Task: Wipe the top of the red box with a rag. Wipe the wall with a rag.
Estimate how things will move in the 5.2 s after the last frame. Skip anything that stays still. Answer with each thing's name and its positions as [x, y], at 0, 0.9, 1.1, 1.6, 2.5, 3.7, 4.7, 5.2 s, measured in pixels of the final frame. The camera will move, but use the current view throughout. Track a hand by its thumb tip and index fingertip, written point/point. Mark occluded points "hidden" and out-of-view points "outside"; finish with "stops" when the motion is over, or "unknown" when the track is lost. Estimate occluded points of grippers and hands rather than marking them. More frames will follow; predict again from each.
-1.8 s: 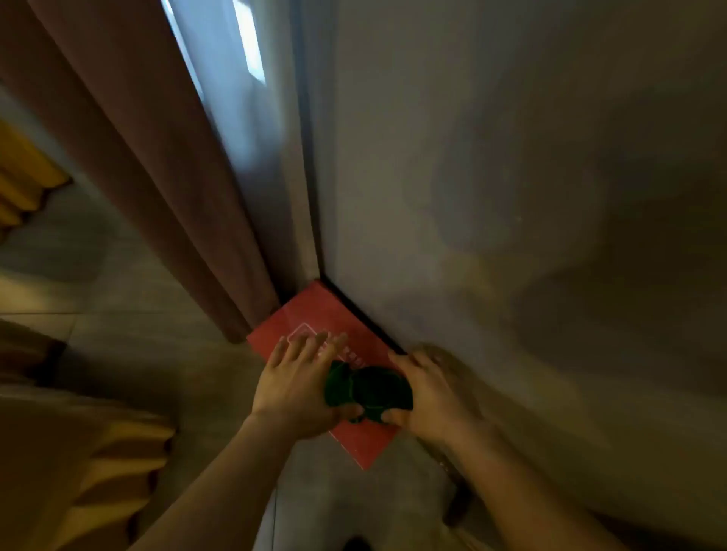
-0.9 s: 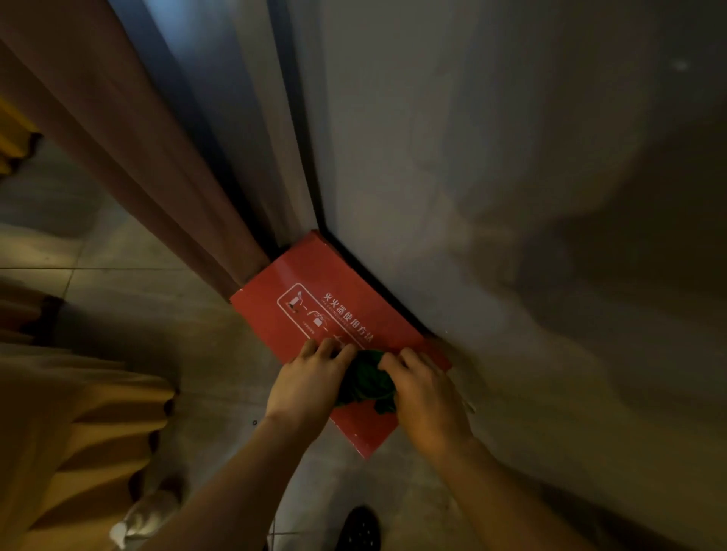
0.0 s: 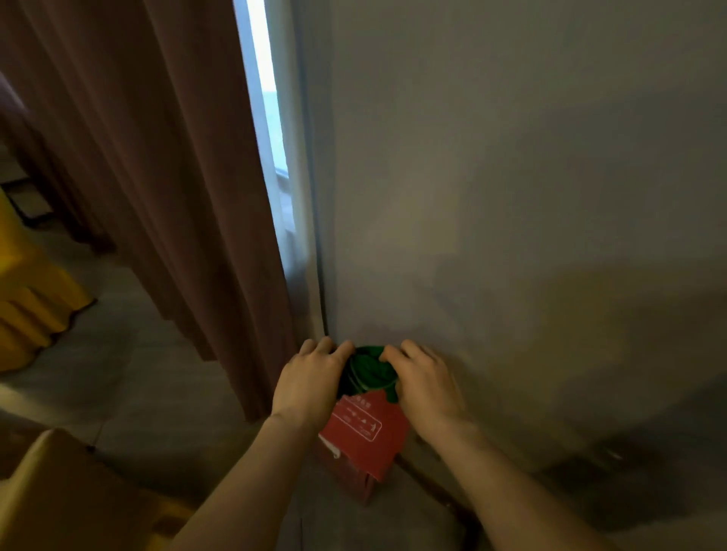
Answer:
green rag: [367, 371] [437, 392] [556, 424] outside hidden outside outside outside
left hand: [341, 375]/[352, 344] [375, 386]/[409, 340] [476, 413]/[522, 361] outside outside outside outside outside
right hand: [402, 380]/[383, 357] [502, 427]/[474, 374] [637, 485]/[607, 419] unknown

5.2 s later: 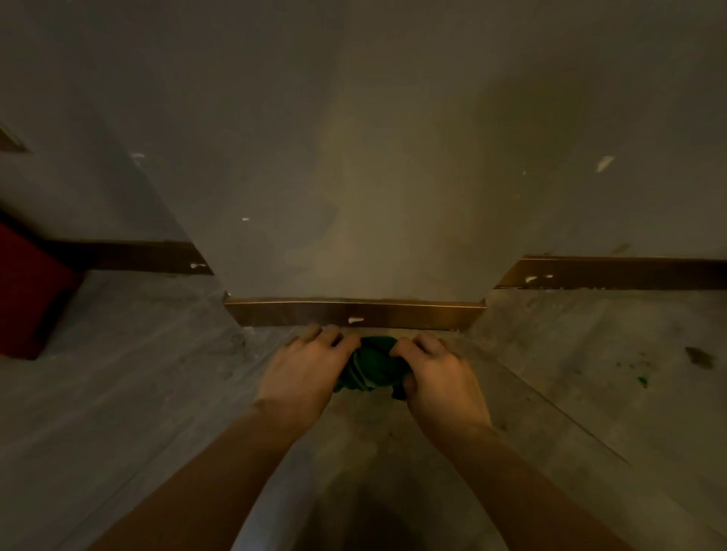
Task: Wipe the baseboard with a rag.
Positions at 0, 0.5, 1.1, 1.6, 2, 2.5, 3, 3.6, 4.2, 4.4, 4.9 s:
green rag: [371, 365] [362, 358] [356, 369] [359, 360] [361, 360] [354, 358] [335, 343] [331, 331] [367, 335] [375, 335] [387, 335]
left hand: [339, 369]/[360, 331] [338, 360]/[353, 335] [346, 368]/[359, 346] [365, 377]/[354, 338] [356, 392]/[326, 333] [356, 393]/[326, 337] [356, 391]/[323, 337] [355, 392]/[322, 341] [355, 391]/[325, 335] stops
right hand: [402, 381]/[391, 348] [394, 364]/[379, 345] [347, 392]/[354, 332] [370, 377]/[366, 327] [365, 380]/[365, 332] [356, 377]/[350, 333] [348, 372]/[332, 331] [340, 337]/[330, 321] [386, 343]/[374, 322] [398, 347]/[383, 324] [416, 352]/[395, 326]

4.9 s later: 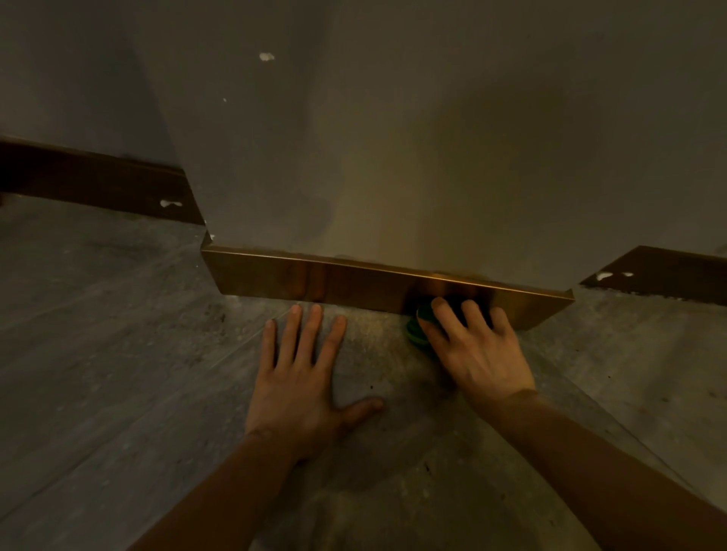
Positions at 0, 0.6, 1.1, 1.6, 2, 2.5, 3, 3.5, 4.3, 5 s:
green rag: [427, 325] [445, 323] [463, 327] [471, 338] [472, 347] [423, 393] [432, 386] [568, 329] outside [654, 309]
left hand: [380, 400]/[341, 315] [380, 399]/[341, 315] [381, 399]/[344, 314] [380, 398]/[342, 314] [391, 396]/[360, 317] [426, 393]/[431, 310] [414, 383]/[431, 340] [540, 325]/[554, 278] outside [651, 323]/[649, 287]
right hand: [468, 353]/[438, 315] [492, 374]/[457, 318] [509, 373]/[478, 319] [502, 390]/[482, 329] [497, 398]/[475, 334] [414, 416]/[423, 302] [453, 408]/[436, 339] [618, 358]/[589, 284] outside [672, 349]/[644, 309]

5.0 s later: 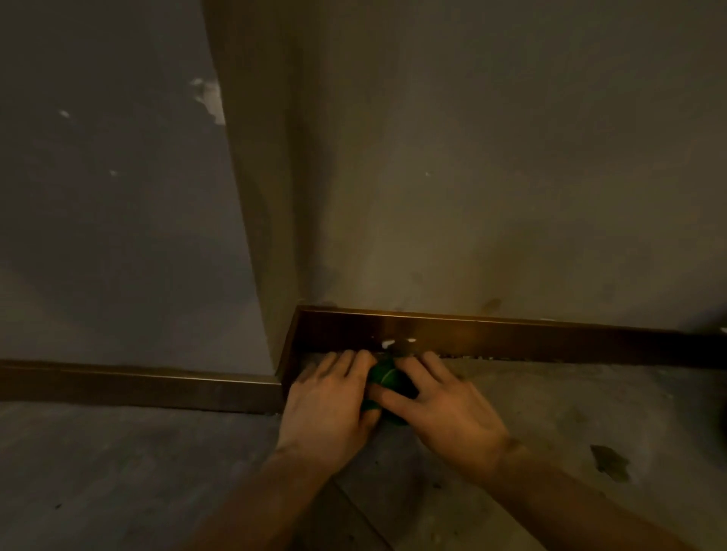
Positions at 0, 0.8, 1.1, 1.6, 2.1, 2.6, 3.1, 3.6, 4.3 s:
green rag: [389, 384] [375, 350] [372, 352] [413, 353] [467, 361] [499, 378] [487, 386] [408, 443] [292, 421]
left hand: [385, 401]/[378, 361] [401, 456]/[373, 376] [402, 452]/[377, 374] [401, 453]/[380, 375] [399, 452]/[379, 379] [408, 445]/[385, 372] [423, 440]/[400, 371] [394, 443]/[403, 384] [265, 428]/[274, 378]
right hand: [416, 428]/[374, 386] [399, 387]/[373, 350] [395, 373]/[377, 351] [448, 385]/[424, 355] [494, 391]/[480, 359] [515, 413]/[503, 371] [494, 428]/[486, 376] [418, 458]/[414, 414] [336, 421]/[304, 368]

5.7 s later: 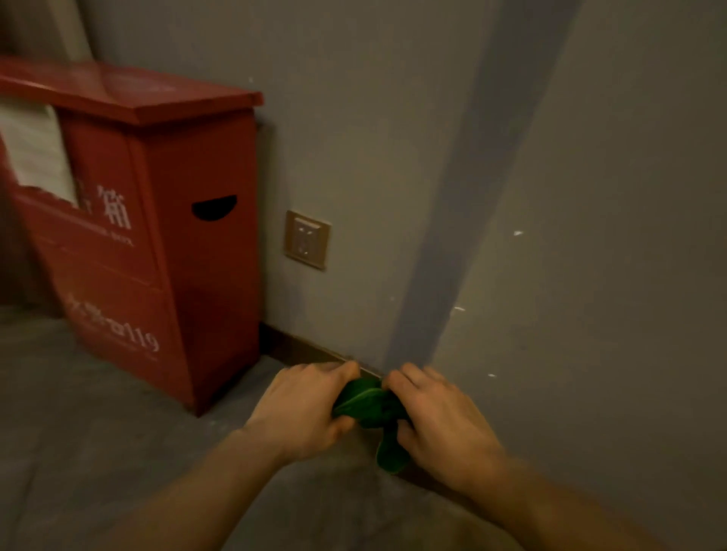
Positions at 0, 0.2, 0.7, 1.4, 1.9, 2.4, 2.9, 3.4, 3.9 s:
green rag: [371, 409] [333, 417] [326, 423] [312, 383] [305, 383] [331, 392] [344, 400] [343, 405] [331, 421]
left hand: [357, 419]/[352, 396] [328, 427]/[321, 408] [325, 431]/[322, 411] [330, 462]/[307, 414] [329, 462]/[311, 415] [328, 465]/[310, 419] [329, 463]/[311, 417] stops
right hand: [403, 417]/[386, 393] [353, 426]/[332, 385] [333, 443]/[310, 406] [329, 398]/[312, 378] [316, 391]/[314, 386] [345, 400]/[340, 394] [357, 406]/[350, 395] [360, 409]/[348, 393] [346, 425]/[336, 398]

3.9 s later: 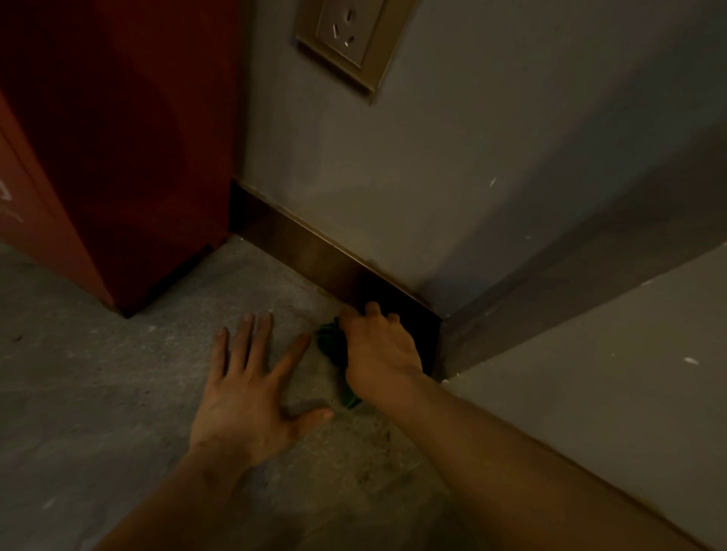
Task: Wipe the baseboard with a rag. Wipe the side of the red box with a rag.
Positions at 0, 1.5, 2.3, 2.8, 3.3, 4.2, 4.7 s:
green rag: [336, 348] [326, 486] outside hidden hidden hidden hidden
left hand: [331, 407]/[304, 330] [302, 490]/[317, 444] outside unknown
right hand: [360, 357]/[346, 317] [370, 500]/[335, 442] outside unknown

